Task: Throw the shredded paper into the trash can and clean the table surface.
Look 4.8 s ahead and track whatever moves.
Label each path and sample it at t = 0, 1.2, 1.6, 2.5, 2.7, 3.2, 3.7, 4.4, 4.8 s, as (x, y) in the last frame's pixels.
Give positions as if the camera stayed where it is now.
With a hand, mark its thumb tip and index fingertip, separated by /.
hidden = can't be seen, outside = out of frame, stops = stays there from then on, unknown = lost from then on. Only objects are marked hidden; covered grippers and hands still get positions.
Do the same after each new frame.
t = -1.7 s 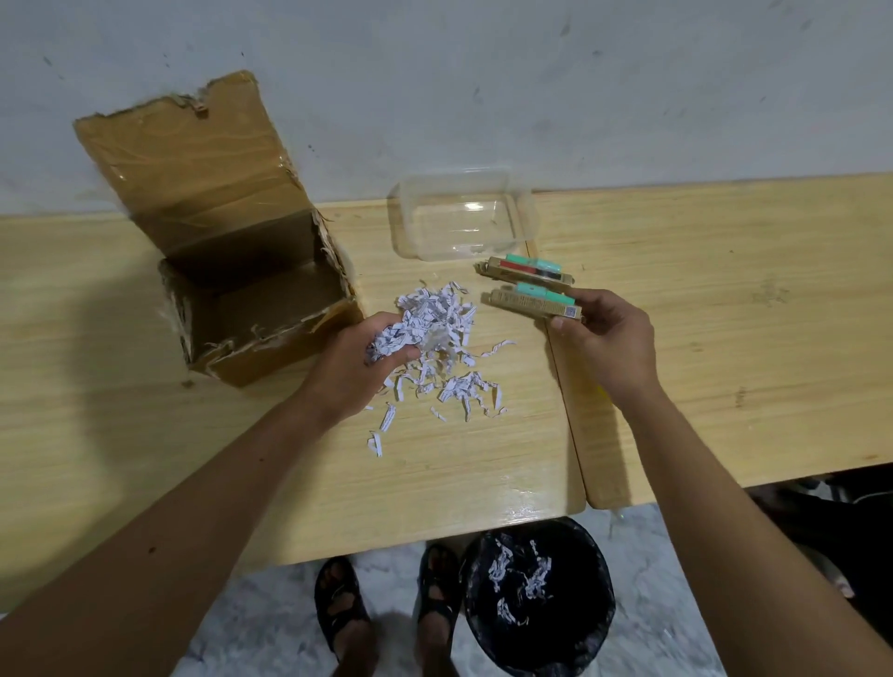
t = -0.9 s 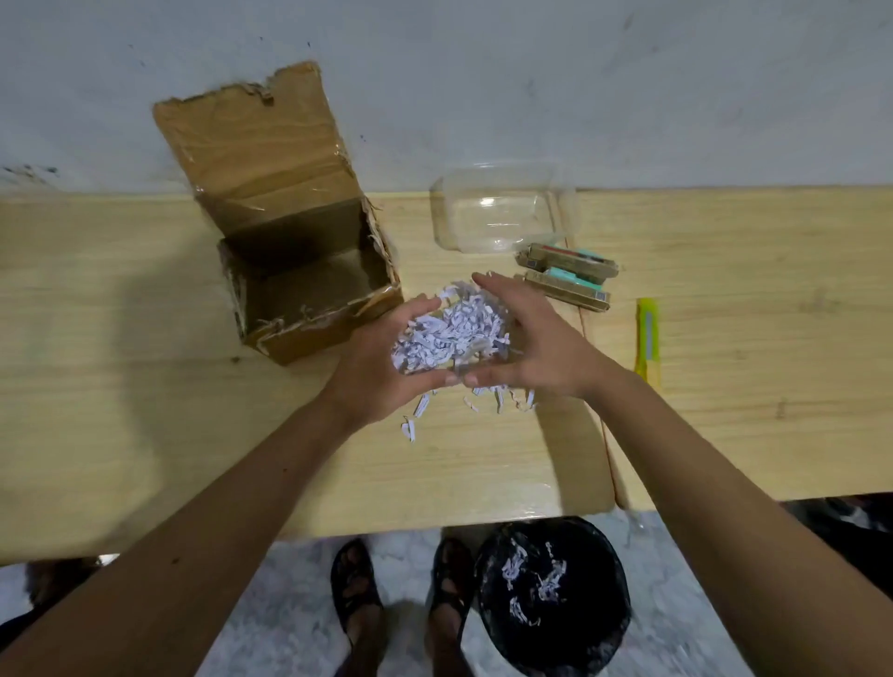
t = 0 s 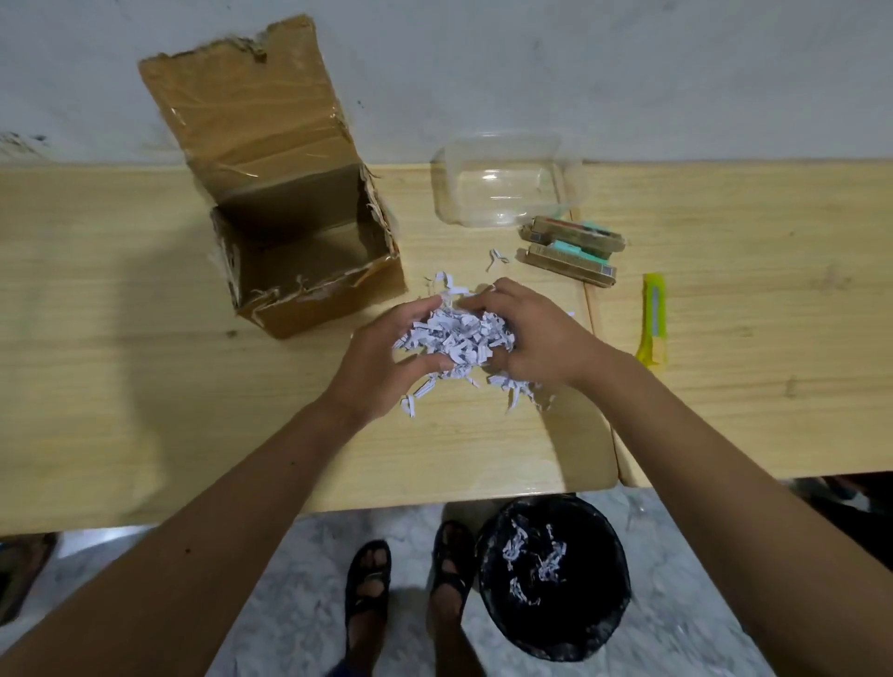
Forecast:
pile of shredded white paper: (456, 338) (536, 373) (619, 524) (531, 556) stops
small bunch of white paper scraps: hidden (448, 290) (448, 290) (448, 290) (448, 290) (448, 290) (419, 370) (423, 332) (479, 304)
left hand: (451, 366)/(441, 302) (529, 424)/(538, 380) (666, 622)/(702, 585) (666, 650)/(676, 590) (654, 599)/(669, 538) (387, 424)/(359, 364) (350, 388)/(329, 340) (351, 388)/(344, 345) (373, 372)/(376, 330)
right hand: (481, 361)/(462, 304) (549, 425)/(559, 397) (682, 622)/(702, 594) outside/(704, 643) (692, 631)/(703, 593) (545, 435)/(544, 411) (399, 407)/(402, 366) (425, 358)/(416, 347) (482, 318)/(479, 292)

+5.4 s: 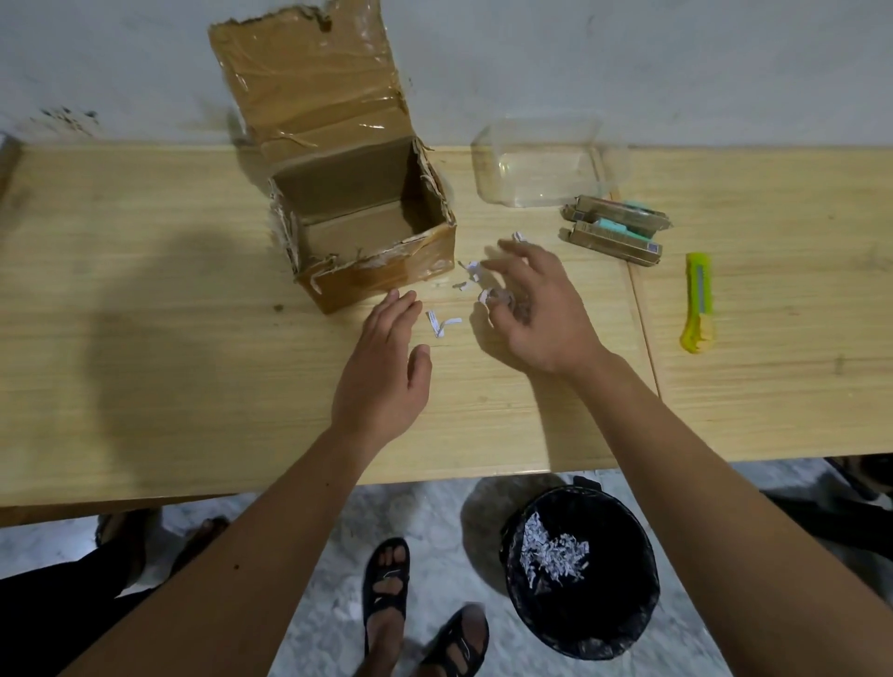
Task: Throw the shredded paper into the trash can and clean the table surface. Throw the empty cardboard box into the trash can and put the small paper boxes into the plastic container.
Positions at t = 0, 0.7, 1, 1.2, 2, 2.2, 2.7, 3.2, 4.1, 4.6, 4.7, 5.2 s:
brown cardboard box: (357, 207) (357, 207) (357, 207) (357, 207) (357, 207) (357, 207) (357, 207) (357, 207) (357, 207) (357, 207) (357, 207) (379, 210)
small bunch of white paper scraps: (488, 296) (437, 316) (476, 313) (513, 313) (491, 316) (492, 326) (588, 423) (697, 575) hidden hidden hidden hidden
left hand: (420, 346)/(416, 305) (399, 352)/(410, 309) (399, 350)/(411, 311) (399, 350)/(411, 312) (403, 349)/(415, 312) (400, 349)/(416, 315) (439, 354)/(453, 320) (667, 419)/(673, 374) (641, 420)/(653, 375) (345, 209)/(332, 159) (295, 202)/(261, 156) (239, 134)/(293, 140)
right hand: (493, 301)/(487, 261) (433, 344)/(436, 311) (478, 330)/(475, 322) (513, 337)/(517, 317) (497, 328)/(485, 318) (499, 339)/(490, 340) (590, 436)/(584, 435) (693, 583)/(699, 573) (682, 578)/(689, 561) (500, 280)/(503, 239) (446, 231)/(454, 176) (394, 170)/(426, 113)

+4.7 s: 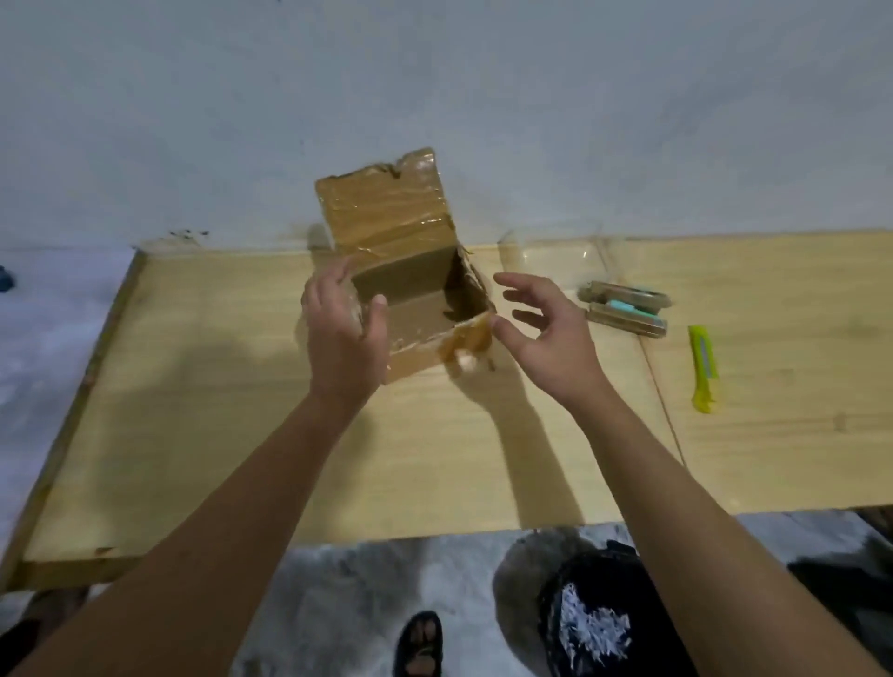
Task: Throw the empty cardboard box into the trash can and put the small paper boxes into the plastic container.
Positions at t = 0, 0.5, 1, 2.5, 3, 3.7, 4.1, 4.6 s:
brown cardboard box: (412, 293) (424, 296) (441, 312) (704, 584) (594, 622) stops
small brown paper box with teal label: (625, 318) (625, 318) (625, 318) (625, 318) (625, 318) (625, 318) (616, 315) (596, 327)
small brown paper box with teal and red label: (627, 296) (627, 296) (627, 296) (627, 296) (627, 296) (627, 296) (615, 294) (602, 307)
left hand: (377, 301)/(352, 268) (341, 255)/(370, 253) (373, 254)/(374, 259) outside/(807, 572) (794, 655)/(735, 558) (612, 374)/(584, 329) (532, 367)/(516, 324) (529, 366)/(511, 322)
right hand: (493, 319)/(498, 279) (447, 271)/(469, 228) (481, 248)/(468, 245) outside outside (705, 406)/(728, 372) (611, 333)/(641, 283) (596, 344)/(611, 299)

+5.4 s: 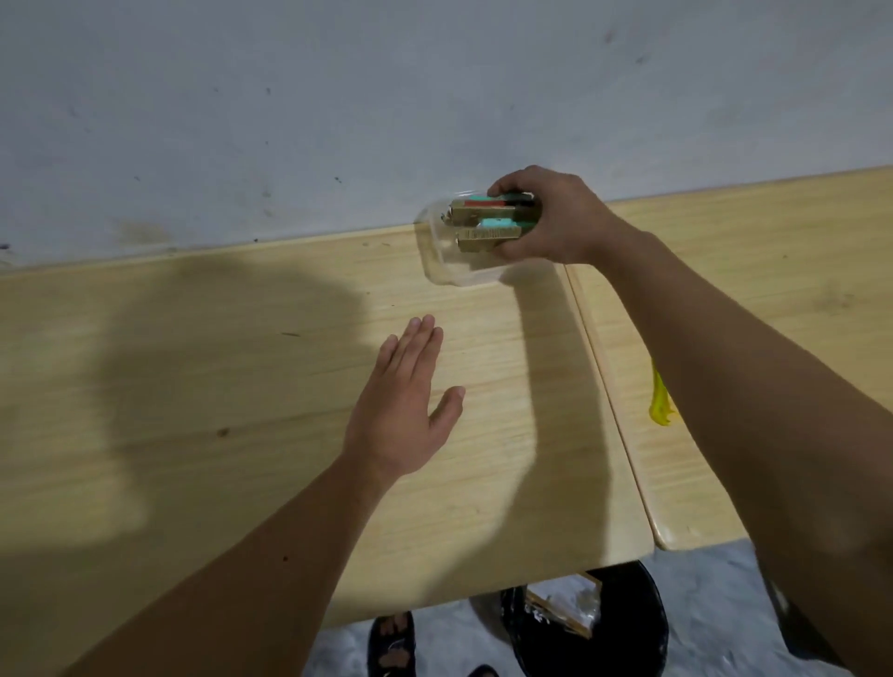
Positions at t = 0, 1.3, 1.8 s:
small brown paper box with teal label: (490, 233) (496, 254) (496, 254)
small brown paper box with teal and red label: (490, 208) (487, 227) (487, 227)
right hand: (500, 255)/(495, 194) (507, 380)/(532, 326) (512, 424)/(529, 368)

